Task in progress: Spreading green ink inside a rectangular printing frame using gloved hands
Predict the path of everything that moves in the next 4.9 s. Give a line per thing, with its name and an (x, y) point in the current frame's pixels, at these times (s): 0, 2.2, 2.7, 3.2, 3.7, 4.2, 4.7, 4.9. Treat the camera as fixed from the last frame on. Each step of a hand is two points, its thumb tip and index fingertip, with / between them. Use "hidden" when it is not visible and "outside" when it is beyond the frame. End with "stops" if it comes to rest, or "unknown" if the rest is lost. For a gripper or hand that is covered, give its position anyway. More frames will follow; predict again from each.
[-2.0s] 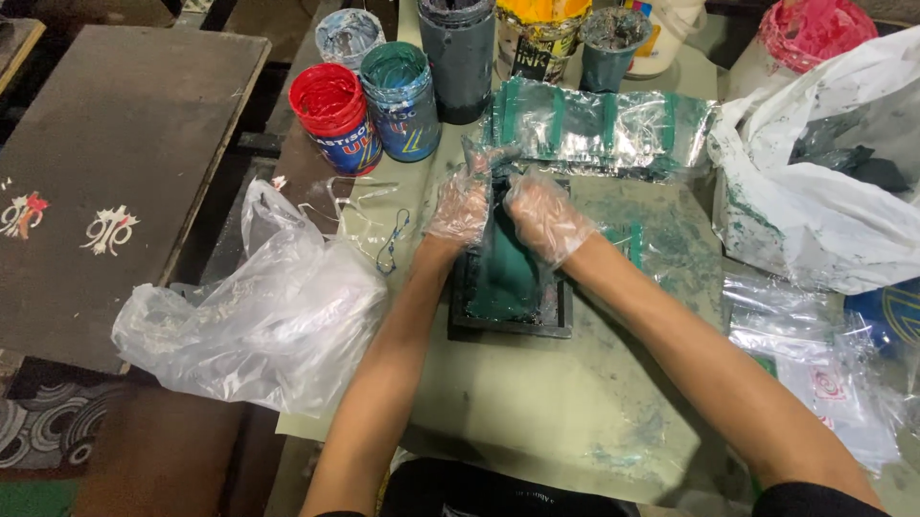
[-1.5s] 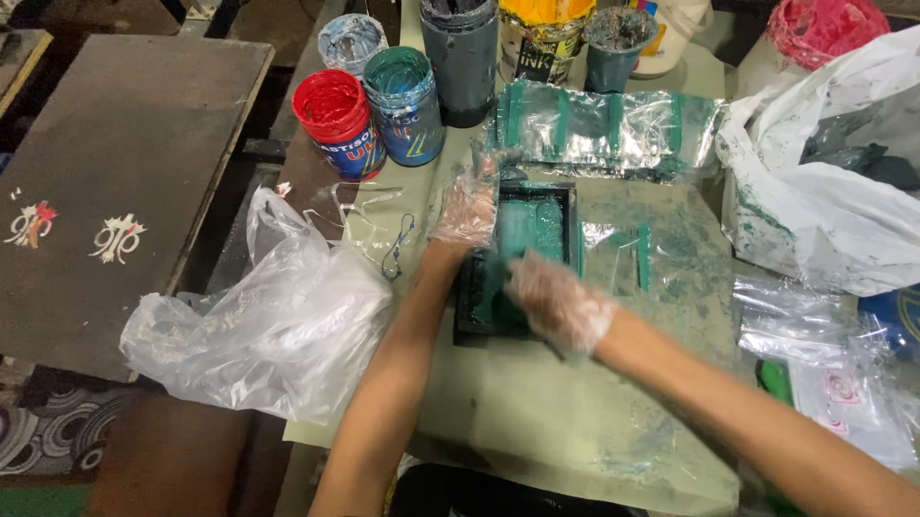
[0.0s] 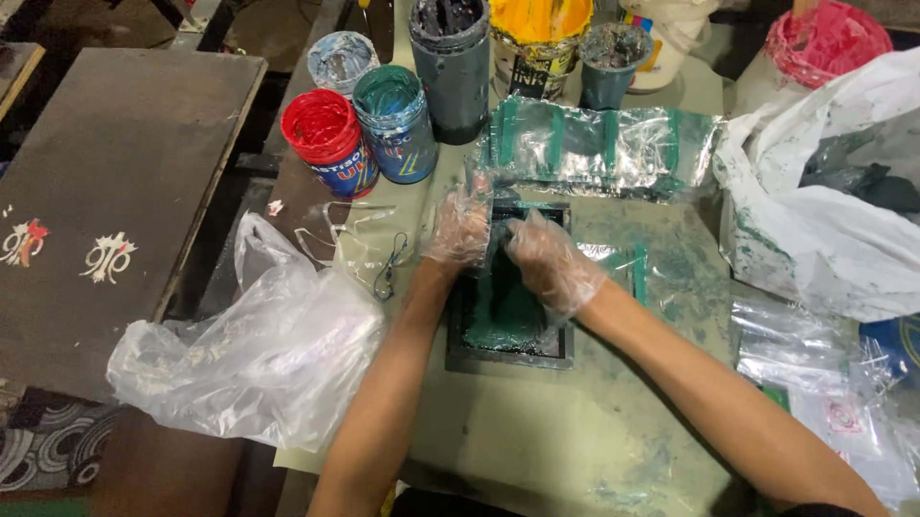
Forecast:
green ink-stained rag: (509, 266) (514, 296) (512, 244) (505, 302) (628, 185) (602, 220) stops
left hand: (479, 204)/(478, 183) (485, 190)/(489, 168) (485, 190)/(479, 161) (490, 193)/(488, 183) (506, 187)/(496, 172) (470, 208)/(442, 230) (476, 232)/(453, 232) (477, 229)/(453, 233)
right hand: (529, 207)/(517, 228) (533, 250)/(558, 273) (520, 174)/(527, 200) (515, 290)/(509, 292) (596, 159)/(600, 152) (619, 202)/(613, 203) (613, 204)/(609, 214) (614, 203)/(612, 214)

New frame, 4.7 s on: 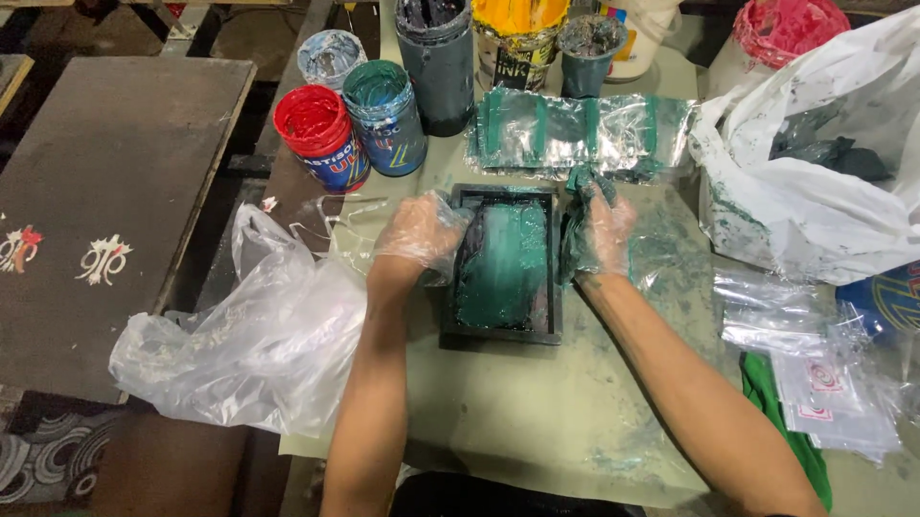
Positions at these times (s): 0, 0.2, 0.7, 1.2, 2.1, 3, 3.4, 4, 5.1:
black rectangular screen printing frame: (502, 264) (499, 263) (496, 253) (431, 208) (461, 225) (472, 232) (506, 222) (528, 187) (521, 197)
green ink-stained rag: (581, 213) (582, 208) (581, 207) (572, 210) (558, 198) (624, 191) (687, 223) (693, 223) (728, 210)
left hand: (459, 223)/(437, 225) (459, 220)/(437, 226) (450, 214)/(429, 224) (391, 179)/(373, 178) (422, 193)/(388, 191) (423, 194)/(400, 209) (452, 173)/(439, 193) (472, 140)/(450, 160) (468, 158)/(440, 168)
right hand: (591, 194)/(588, 204) (592, 193)/(591, 204) (591, 190)/(589, 203) (569, 181)/(568, 179) (521, 201)/(525, 185) (618, 187)/(608, 184) (692, 239)/(697, 238) (703, 241)/(719, 235) (750, 230)/(749, 214)

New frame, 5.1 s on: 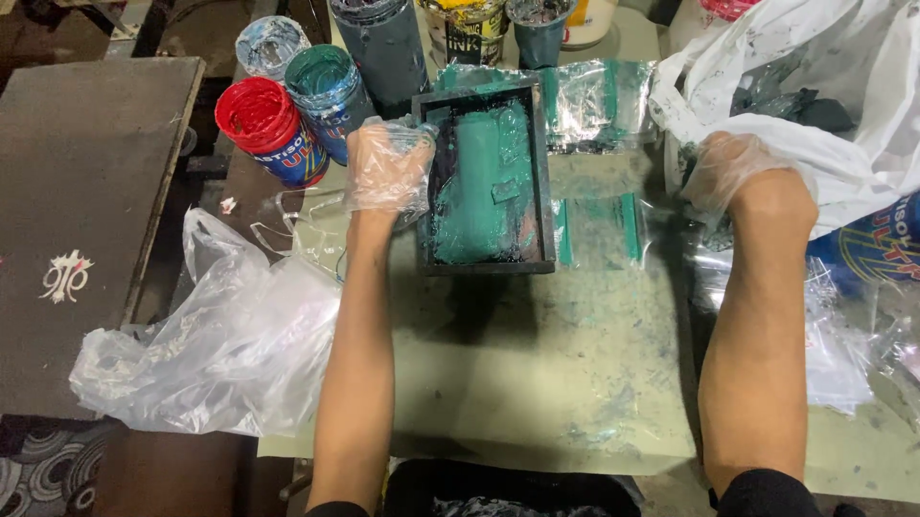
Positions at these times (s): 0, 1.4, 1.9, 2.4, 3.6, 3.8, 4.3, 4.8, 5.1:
black rectangular screen printing frame: (482, 178) (504, 192) (508, 187) (513, 183) (550, 170) (553, 173) (546, 174) (537, 168) (550, 148)
green ink-stained rag: (690, 175) (535, 196) (554, 141) (544, 139) (628, 96) (625, 96) (602, 103) (588, 122) (699, 90)
left hand: (423, 142)/(397, 155) (448, 150)/(421, 161) (457, 146)/(426, 158) (461, 147)/(430, 153) (488, 153)/(464, 135) (493, 158)/(474, 166) (480, 146)/(460, 180) (479, 154)/(465, 143) (490, 113)/(474, 121)
right hand: (711, 194)/(712, 177) (533, 206)/(519, 179) (547, 139)/(543, 126) (526, 137)/(531, 132) (612, 78)/(615, 73) (599, 80)/(604, 72) (585, 104)/(588, 85) (569, 129)/(568, 110) (621, 76)/(621, 69)

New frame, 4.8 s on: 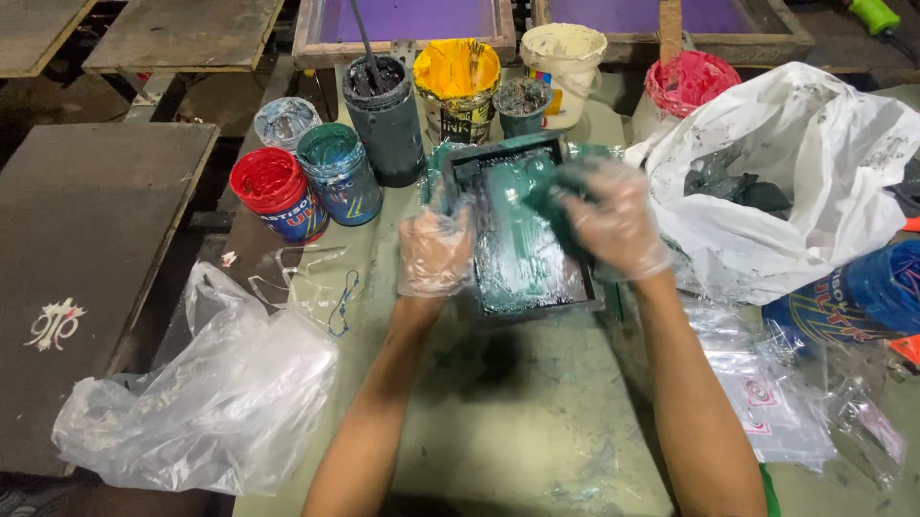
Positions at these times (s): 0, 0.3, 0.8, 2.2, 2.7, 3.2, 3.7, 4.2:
black rectangular screen printing frame: (520, 230) (532, 212) (525, 210) (536, 224) (475, 270) (461, 290) stops
green ink-stained rag: (563, 194) (651, 174) (603, 181) (604, 184) (522, 230) (506, 245) (495, 249) (484, 256)
left hand: (468, 216)/(456, 206) (479, 183)/(465, 188) (462, 192)/(475, 173) (448, 188)/(456, 201) (426, 247)/(414, 256) (413, 262)/(400, 269) (421, 265)/(406, 266) (410, 270)/(396, 277)
right hand: (547, 199)/(546, 183) (588, 160)/(588, 154) (588, 148)/(578, 162) (592, 156)/(593, 144) (499, 211)/(501, 200) (498, 250)/(493, 239) (486, 251)/(483, 245) (482, 263)/(476, 251)

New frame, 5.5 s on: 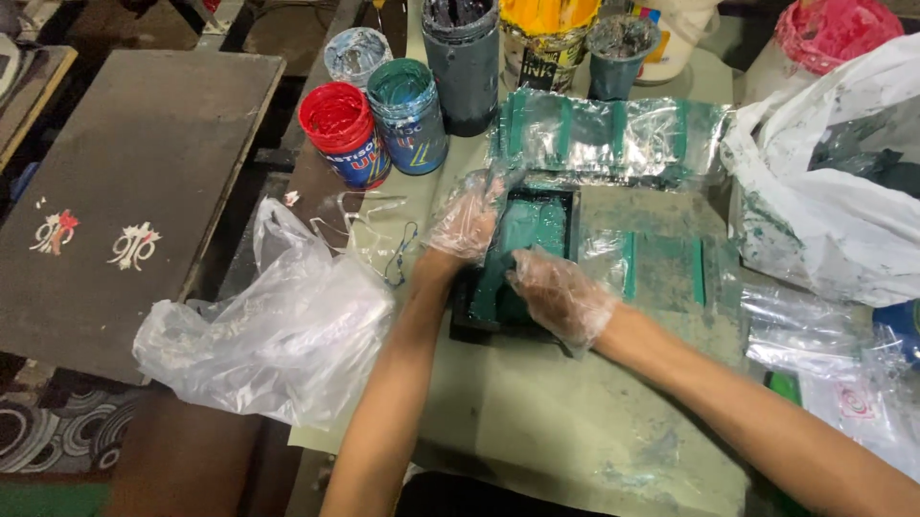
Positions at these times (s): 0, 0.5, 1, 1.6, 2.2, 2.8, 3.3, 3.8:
green ink-stained rag: (512, 292) (517, 243) (517, 236) (508, 297) (518, 236) (523, 255) stops
left hand: (492, 209)/(485, 190) (489, 205)/(486, 185) (490, 214)/(494, 193) (490, 213)/(489, 181) (509, 180)/(498, 162) (496, 204)/(482, 185) (493, 204)/(490, 173) (491, 204)/(497, 172)
right hand: (520, 253)/(522, 246) (531, 238)/(531, 236) (526, 232)/(523, 243) (526, 228)/(527, 225) (531, 231)/(534, 238) (545, 247)/(546, 239) (523, 235)/(527, 241) (510, 234)/(519, 246)

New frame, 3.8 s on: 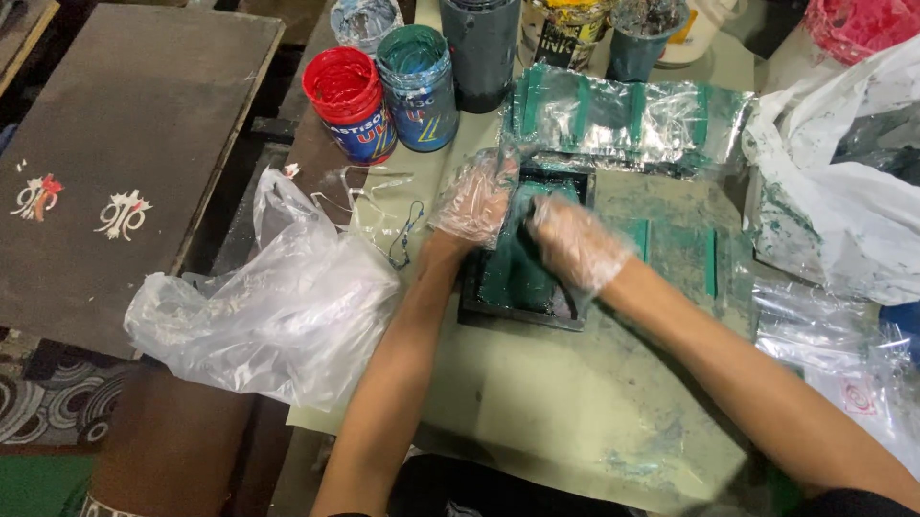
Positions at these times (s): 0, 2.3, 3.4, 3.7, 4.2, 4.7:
green ink-stained rag: (529, 241) (541, 239) (519, 284) (540, 239) (515, 272) (509, 276)
left hand: (503, 186)/(511, 153) (517, 169)/(510, 163) (513, 181)/(501, 164) (504, 193)/(494, 177) (513, 158)/(495, 147) (513, 164)/(489, 150)
right hand: (521, 218)/(529, 231) (558, 206)/(576, 232) (548, 267)/(534, 261) (560, 252)/(539, 252) (502, 284)/(493, 265) (502, 278)/(497, 259)

